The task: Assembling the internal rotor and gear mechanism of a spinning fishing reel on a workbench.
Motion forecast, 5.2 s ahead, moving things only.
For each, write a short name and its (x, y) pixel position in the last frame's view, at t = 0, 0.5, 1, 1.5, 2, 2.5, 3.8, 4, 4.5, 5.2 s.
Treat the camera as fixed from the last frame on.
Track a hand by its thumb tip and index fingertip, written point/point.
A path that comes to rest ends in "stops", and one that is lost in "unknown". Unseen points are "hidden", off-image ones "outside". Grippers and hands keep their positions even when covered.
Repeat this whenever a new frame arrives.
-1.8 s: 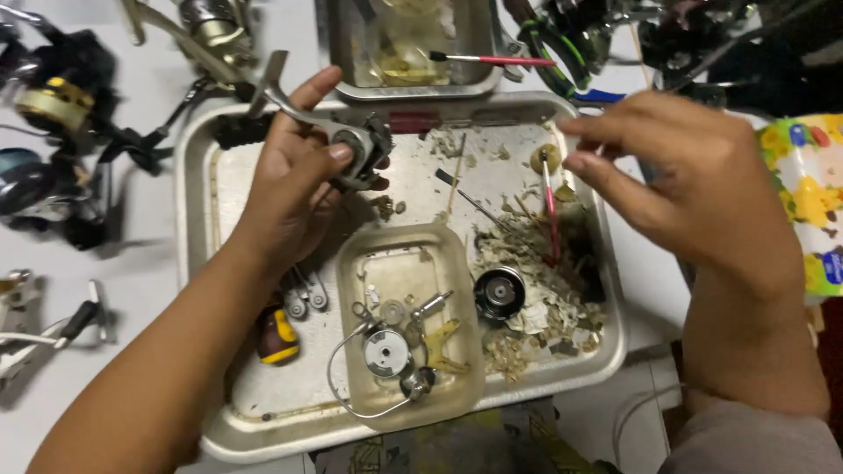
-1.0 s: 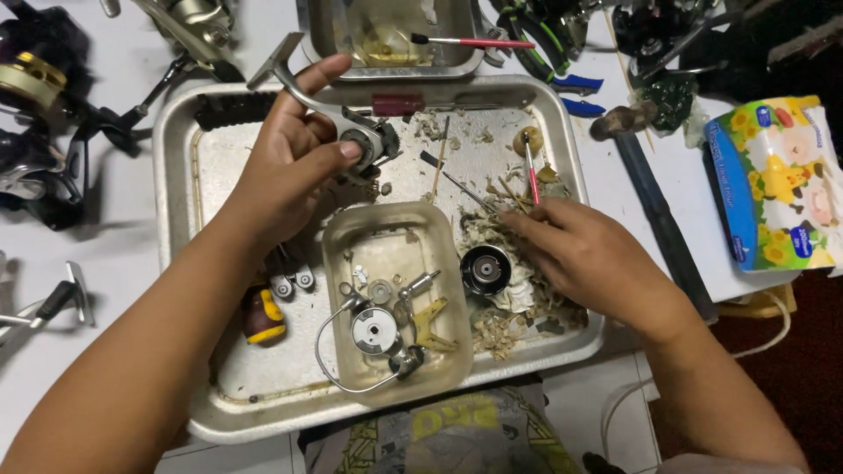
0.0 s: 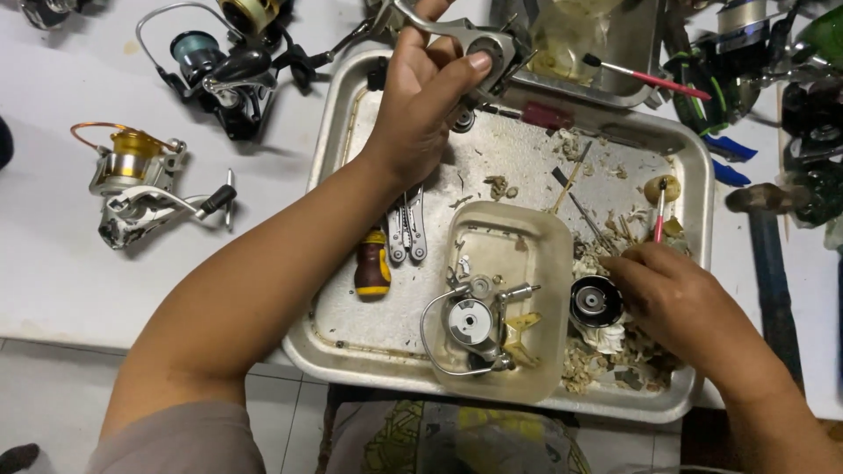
silver fishing reel body: (489, 58) (495, 75) (509, 91) (529, 114) (534, 132) (532, 121) (507, 122) (508, 121) (527, 98) (580, 108)
left hand: (481, 65)/(454, 1) (487, 82)/(456, 11) (514, 97)/outside (529, 124)/(529, 23) (528, 142)/(543, 41) (529, 132)/(538, 31) (501, 120)/(531, 40) (502, 116)/(530, 40) (528, 113)/(519, 14) (589, 141)/(580, 34)
right hand: (630, 298)/(605, 260) (614, 293)/(608, 268) (611, 294)/(611, 266) (624, 296)/(621, 245) (622, 302)/(624, 275) (629, 303)/(630, 277) (645, 302)/(648, 261) (641, 305)/(646, 273) (642, 216)/(645, 195) (557, 155)/(574, 97)

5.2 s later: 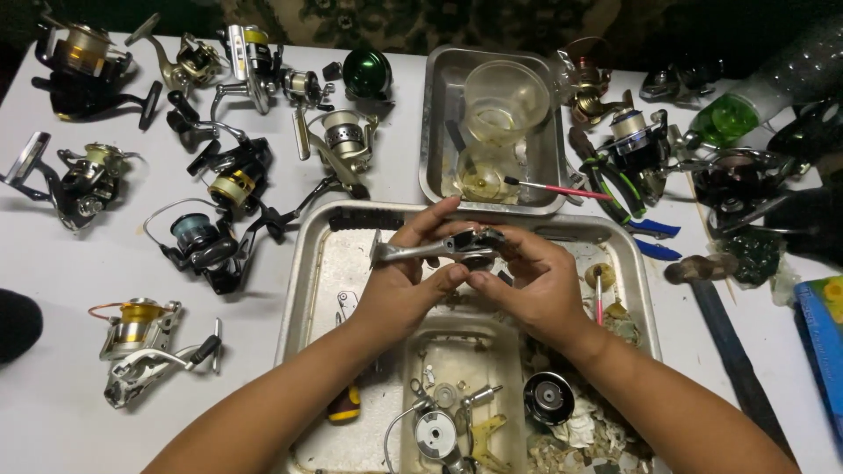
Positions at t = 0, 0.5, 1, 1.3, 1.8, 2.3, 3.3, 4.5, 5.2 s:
silver fishing reel body: (473, 246) (515, 249) (464, 281) (457, 275) (436, 257) (441, 266) stops
left hand: (475, 278)/(460, 195) (438, 233)/(458, 205) (445, 235)/(480, 256) (448, 231)/(478, 247) (413, 216)/(447, 228) (420, 225)/(452, 236) (418, 224)/(454, 239) stops
right hand: (467, 281)/(473, 233) (517, 279)/(522, 210) (480, 303)/(486, 227) (474, 292)/(490, 215) (469, 272)/(475, 248) (476, 259)/(473, 262) (471, 270)/(475, 263) (473, 270)/(475, 269) (474, 270)/(473, 275)

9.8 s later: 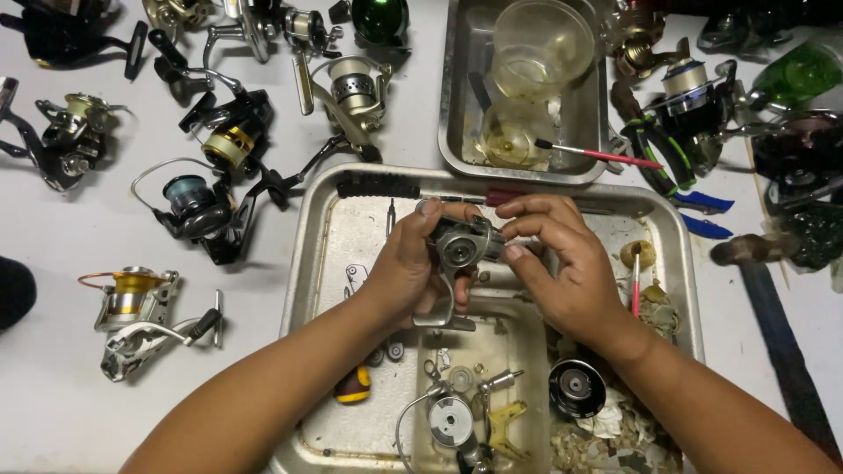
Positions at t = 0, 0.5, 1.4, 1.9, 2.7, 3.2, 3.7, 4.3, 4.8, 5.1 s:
left hand: (436, 199)/(484, 217) (431, 201)/(477, 218) (435, 201)/(481, 218) (431, 201)/(478, 215) (434, 211)/(482, 220) (439, 215)/(486, 223) (441, 216)/(486, 225) (436, 214)/(481, 221) stops
right hand: (508, 247)/(503, 243) (500, 251)/(503, 244) (504, 249)/(501, 253) (502, 251)/(499, 245) (506, 255)/(502, 249) (501, 259)/(504, 253) (510, 252)/(502, 265) (499, 260)/(502, 254) (507, 253)/(501, 262) (500, 255)/(502, 250)

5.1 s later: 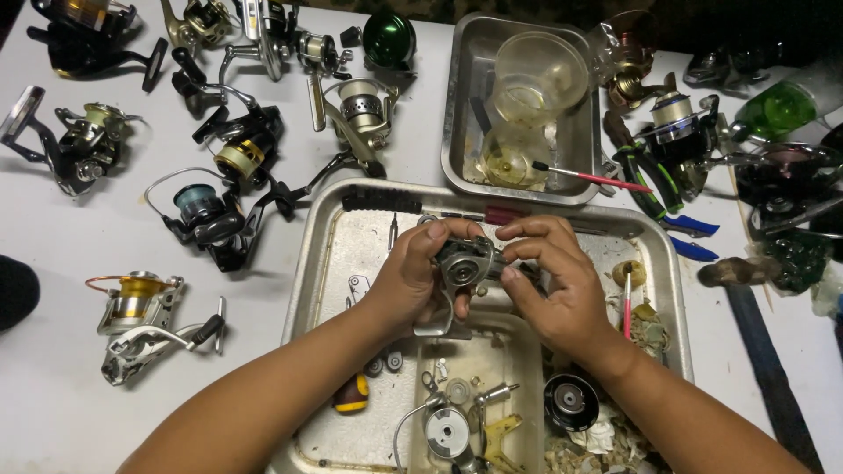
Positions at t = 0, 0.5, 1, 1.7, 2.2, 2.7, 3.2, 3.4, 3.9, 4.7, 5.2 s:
silver fishing reel body: (466, 265) (465, 256) (465, 255) (470, 255) (477, 248) (495, 249) (496, 235) (504, 251) (506, 249) (505, 257) (505, 263)
left hand: (440, 224)/(482, 235) (440, 211)/(483, 233) (440, 209)/(483, 233) (447, 214)/(483, 229) (454, 217)/(486, 222) (471, 249)/(499, 225) (496, 282)/(477, 198) (517, 306)/(499, 206) (515, 304)/(507, 212) (500, 296)/(498, 228) (499, 296)/(502, 241)
right hand: (502, 269)/(503, 264) (507, 259)/(503, 271) (507, 255)/(503, 270) (505, 258)/(500, 260) (488, 267)/(511, 211) (502, 270)/(526, 212) (530, 268)/(557, 218) (515, 278)/(534, 236) (518, 275)/(529, 236) (517, 279)/(521, 252) (512, 300)/(521, 259)

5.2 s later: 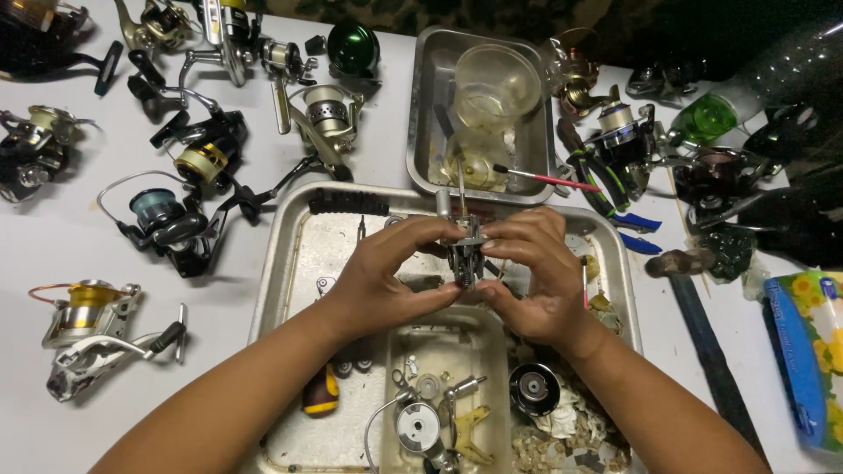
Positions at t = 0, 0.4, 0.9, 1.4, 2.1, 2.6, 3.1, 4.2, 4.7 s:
silver fishing reel body: (466, 254) (457, 245) (453, 242) (450, 240) (450, 230) (472, 261) (479, 267) (486, 277) (490, 279)
yellow plastic reel cover: (469, 432) (469, 432) (469, 432) (460, 437) (510, 274) (487, 292) (491, 284) (493, 296) (494, 299)
left hand: (462, 286)/(462, 233) (457, 287)/(450, 223) (461, 280)/(435, 223) (462, 277)/(448, 211) (458, 278)/(453, 193) (464, 295)/(474, 213) (480, 330)/(481, 223) (490, 342)/(492, 236) (491, 344)/(493, 238)
right hand: (474, 289)/(481, 250) (521, 259)/(522, 233) (486, 421)/(478, 387) (462, 450)/(448, 408) (500, 314)/(519, 275) (474, 311)/(484, 301) (478, 305)/(486, 299) (481, 314)/(493, 311) (482, 325)/(495, 311)

